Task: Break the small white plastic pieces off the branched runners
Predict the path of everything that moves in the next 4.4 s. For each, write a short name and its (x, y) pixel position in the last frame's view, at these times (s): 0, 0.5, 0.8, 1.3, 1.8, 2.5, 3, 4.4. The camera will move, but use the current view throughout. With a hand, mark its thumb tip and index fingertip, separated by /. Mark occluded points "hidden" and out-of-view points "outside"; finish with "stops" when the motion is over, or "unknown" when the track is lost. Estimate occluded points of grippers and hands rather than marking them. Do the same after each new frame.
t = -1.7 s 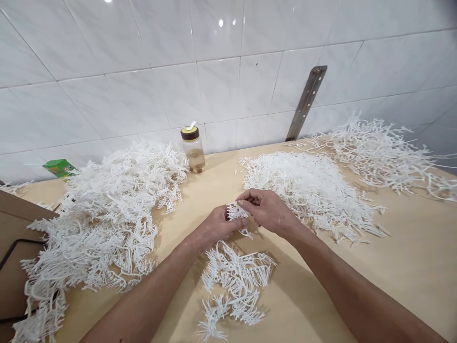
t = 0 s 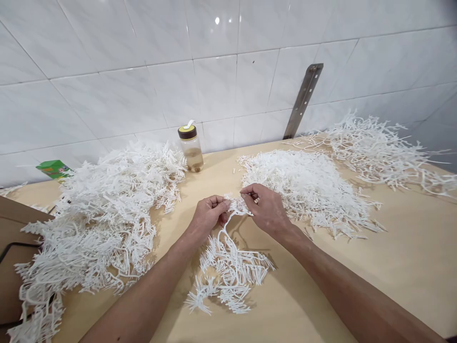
white branched plastic runner: (230, 261) (228, 258) (229, 262) (226, 264) (232, 250) (233, 256) (233, 252) (236, 255)
left hand: (235, 201)/(229, 208) (228, 194)/(226, 203) (242, 208)/(232, 208) (241, 209)/(234, 214) (236, 200)/(229, 211) (238, 212)/(234, 209) (238, 204)/(230, 212) (235, 203)/(231, 211)
right hand: (246, 195)/(241, 196) (243, 197)/(239, 197) (244, 194)/(240, 195) (240, 195)/(238, 194) (244, 193)/(242, 192) (241, 195)/(241, 192) (240, 196)/(239, 193) (237, 200)/(237, 206)

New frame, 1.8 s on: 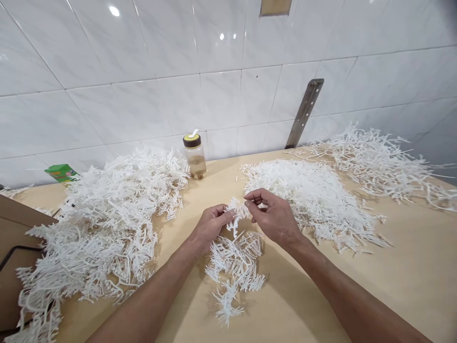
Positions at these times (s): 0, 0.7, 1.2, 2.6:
left hand: (240, 210)/(232, 220) (241, 222)/(237, 219) (241, 213)/(233, 222) (238, 212)/(234, 220)
right hand: (248, 203)/(246, 201) (244, 204)/(244, 201) (243, 206)/(242, 203) (240, 209)/(240, 215)

